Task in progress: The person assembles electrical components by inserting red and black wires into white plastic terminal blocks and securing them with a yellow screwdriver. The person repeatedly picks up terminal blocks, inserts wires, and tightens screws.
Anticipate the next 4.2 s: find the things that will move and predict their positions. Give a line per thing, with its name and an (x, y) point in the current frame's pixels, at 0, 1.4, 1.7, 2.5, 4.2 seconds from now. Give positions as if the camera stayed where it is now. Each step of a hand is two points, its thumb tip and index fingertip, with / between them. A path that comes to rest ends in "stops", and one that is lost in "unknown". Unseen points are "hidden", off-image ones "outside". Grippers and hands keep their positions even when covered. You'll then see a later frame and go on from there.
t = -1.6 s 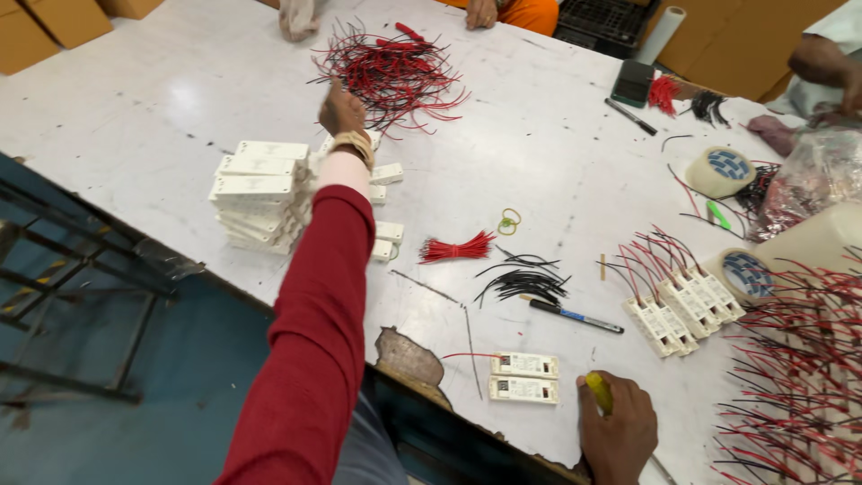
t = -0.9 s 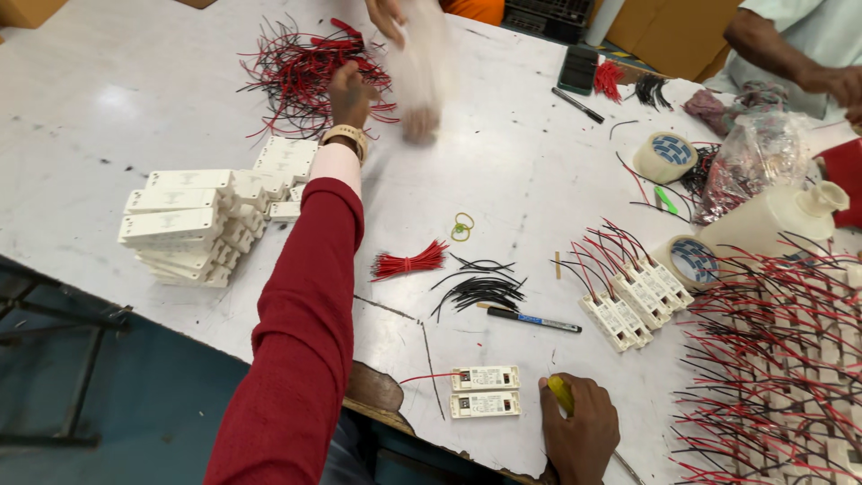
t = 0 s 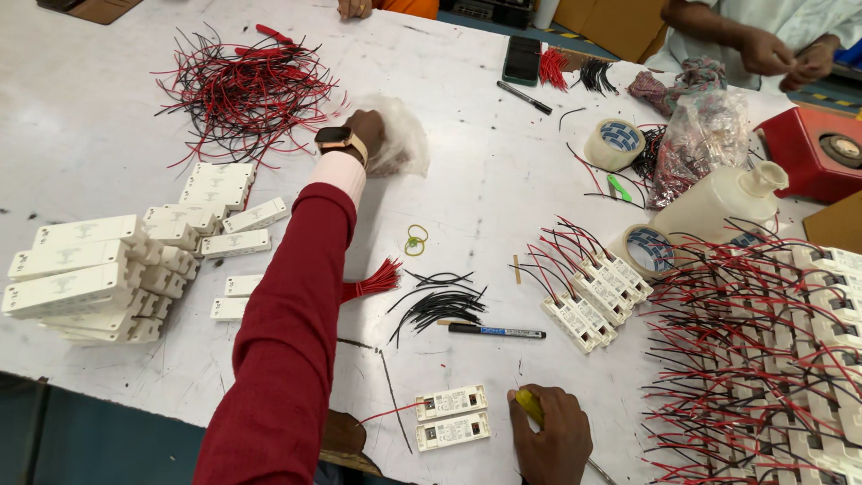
clear plastic bag with brown contents: (392, 140) (376, 140) (378, 140) (340, 97) (340, 97)
left hand: (380, 133)/(378, 136) (353, 133)/(360, 129) (347, 119)/(357, 119) (557, 465)/(569, 435) (368, 364)/(374, 345)
right hand: (514, 396)/(527, 392) (514, 397)/(527, 395) (509, 401)/(530, 387) (571, 394)/(554, 370) outside

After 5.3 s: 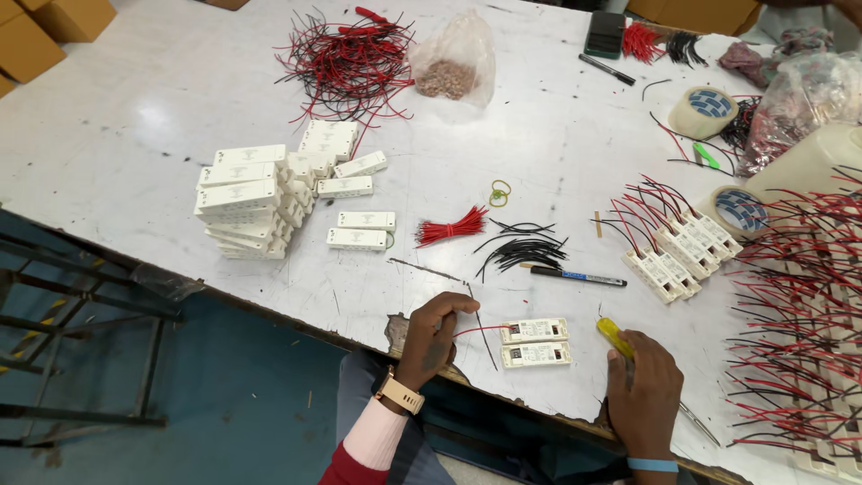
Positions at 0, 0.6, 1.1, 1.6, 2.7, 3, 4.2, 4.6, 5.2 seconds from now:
yellow-handled screwdriver: (628, 353) (628, 353) (628, 353) (628, 353) (628, 353) (628, 353) (628, 353) (631, 363) (581, 293)
short black wire: hidden hidden hidden hidden hidden hidden (481, 264) (493, 338) (493, 337)
plain white terminal block: (345, 186) (345, 186) (345, 186) (345, 186) (357, 194) (345, 211) stops
left hand: (453, 312)/(472, 306) (459, 318)/(472, 308) (462, 317)/(474, 311) (443, 319)/(465, 311) (356, 202)/(368, 183) (394, 229)/(407, 211) (480, 272)/(475, 268) (486, 351)/(499, 335) (494, 341)/(491, 334)
right hand: (612, 355)/(625, 334) (610, 356)/(622, 339) (611, 356)/(624, 338) (608, 353)/(621, 338) (609, 361)/(624, 340) (606, 361)/(622, 340) (609, 362)/(623, 341) (616, 359)/(625, 331) (628, 261)/(585, 285)

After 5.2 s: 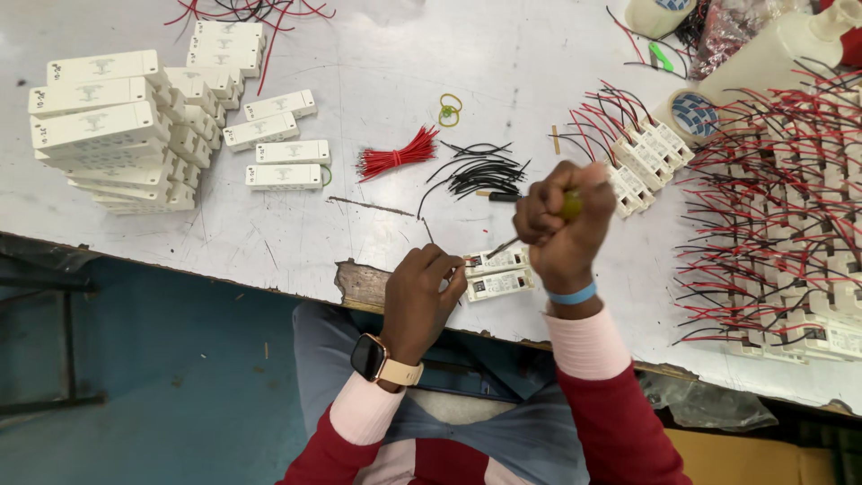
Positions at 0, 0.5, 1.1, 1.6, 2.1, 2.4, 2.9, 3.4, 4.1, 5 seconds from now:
yellow-handled screwdriver: (555, 213) (523, 218) (529, 222) (534, 223) (523, 228) stops
white terminal block with printed label: (496, 261) (496, 261) (496, 261) (496, 261) (496, 261) (486, 266) (502, 263) (617, 186) (615, 185) (609, 198)
white terminal block with printed label: (498, 284) (498, 284) (498, 284) (498, 284) (498, 284) (498, 284) (498, 284) (498, 284) (498, 284) (524, 290)
short black wire: (461, 268) (453, 266) (456, 259) hidden hidden hidden (476, 255) (590, 145) (591, 142) (592, 156)
left hand: (462, 272)/(458, 265) (459, 270)/(455, 264) (459, 270)/(455, 266) (467, 270)/(464, 266) (462, 258)/(459, 247) (466, 262)/(464, 256) (455, 256)/(450, 248) (448, 247)/(443, 241) (458, 255)/(452, 250) (447, 198)/(436, 193)
right hand: (613, 173)/(561, 204) (539, 178)/(520, 222) (541, 187)/(524, 231) (550, 190)/(527, 232) (493, 227)/(503, 208) (488, 256)/(494, 233) (519, 273)/(516, 248) (649, 180)/(651, 174) (626, 194)/(646, 192) (507, 301)/(519, 271)

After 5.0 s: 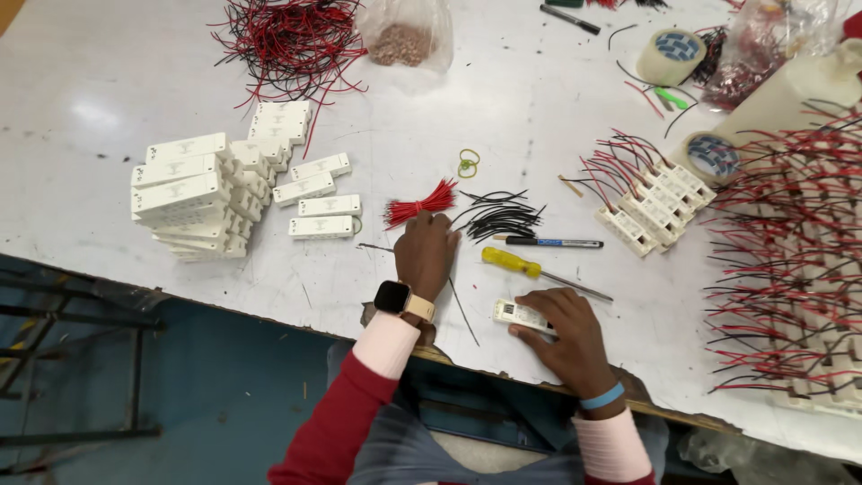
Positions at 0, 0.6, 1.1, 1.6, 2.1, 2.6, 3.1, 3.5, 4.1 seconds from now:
yellow-handled screwdriver: (529, 268) (529, 268) (520, 263) (619, 253) (573, 281) (575, 282) (540, 309) (546, 299) (698, 317)
white terminal block with printed label: (527, 318) (519, 316) (522, 309) (522, 309) (514, 312) (509, 312) (502, 302) (513, 309) (532, 320)
short black wire: (454, 226) (436, 278) (485, 295) (479, 293) (477, 295) (473, 290) (473, 275) (476, 291) (482, 321)
left hand: (454, 232)/(444, 227) (440, 286)/(448, 270) (482, 297)/(477, 295) (483, 301)/(478, 297) (485, 304)/(478, 297) (483, 305)/(478, 299) (487, 307)/(481, 299) (494, 311)/(489, 306) (382, 232)/(384, 214)
right hand: (511, 329)/(521, 299) (505, 328)/(513, 298) (547, 292)/(550, 275) (586, 282)/(586, 281) (533, 296)/(531, 290) (531, 304)/(524, 293) (525, 313)/(506, 304) (523, 304)/(508, 298) (635, 322)/(643, 317)

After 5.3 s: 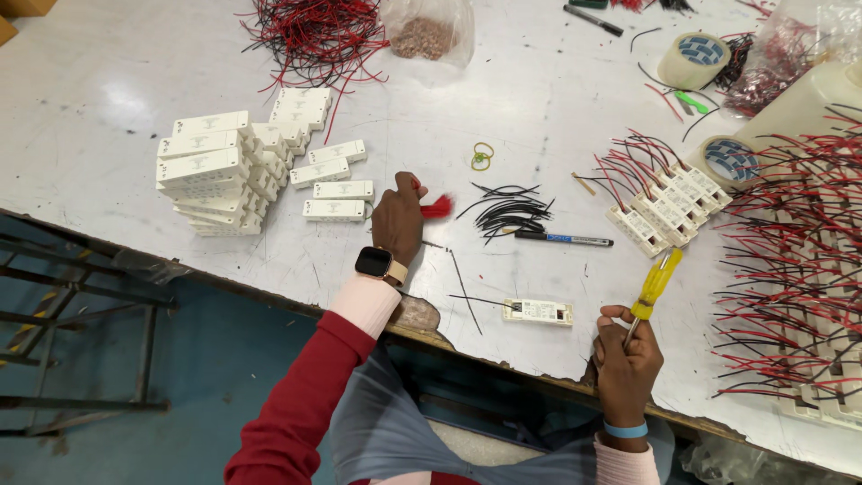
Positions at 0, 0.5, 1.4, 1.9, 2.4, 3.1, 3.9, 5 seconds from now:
yellow-handled screwdriver: (645, 303) (641, 302) (632, 306) (680, 317) (596, 283) (578, 289) (582, 312) (534, 261)
bundle of red wires: (428, 209) (427, 190) (424, 209) stops
short black wire: (478, 299) (478, 299) (478, 299) (478, 299) (478, 299) (478, 299) (478, 299) (501, 307)
short red wire: hidden hidden (504, 288) (504, 294) (506, 304) (509, 316) (513, 319) (519, 312)
left hand: (417, 194)/(410, 189) (426, 193)/(416, 196) (495, 288)/(501, 280) (502, 298)/(502, 289) (508, 310)/(503, 301) (506, 312)/(503, 308) (507, 314)/(503, 313) (520, 317)/(521, 309)
right hand: (604, 322)/(604, 314) (601, 320)/(602, 311) (625, 319)/(595, 316) (636, 326)/(627, 313) (554, 292)/(563, 283) (541, 294)/(548, 284) (544, 301)/(544, 297) (558, 264)/(558, 256)

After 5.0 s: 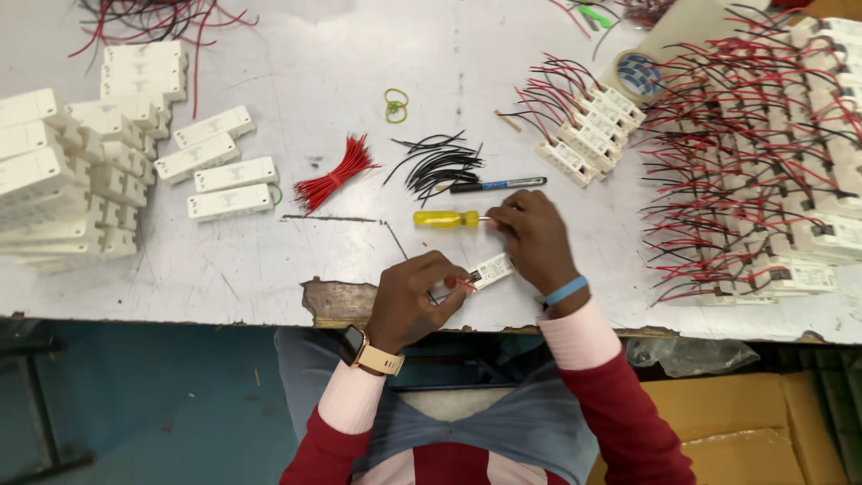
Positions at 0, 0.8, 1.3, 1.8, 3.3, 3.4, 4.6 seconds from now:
yellow-handled screwdriver: (463, 218) (452, 236) stops
white terminal block with printed label: (489, 272) (570, 156) (572, 147) (580, 164) stops
short black wire: (444, 294) (534, 119) (539, 115) hidden hidden hidden hidden
short red wire: (461, 283) (444, 249) (449, 252) (440, 247) hidden hidden hidden
plain white terminal block: (236, 175) (236, 175) (236, 175) (236, 175) (236, 175) (236, 175) (227, 193)
left hand: (462, 288)/(462, 279) (448, 258)/(441, 250) (451, 258)/(444, 250) (434, 254)/(437, 241) (444, 143)/(444, 145) (446, 146)/(446, 147) (241, 243)/(214, 184)
right hand: (490, 221)/(489, 212) (574, 168)/(587, 147) (558, 165)/(585, 132) (493, 249)/(502, 223) (473, 257)/(476, 245) (474, 258)/(477, 246) (467, 263)/(470, 247)

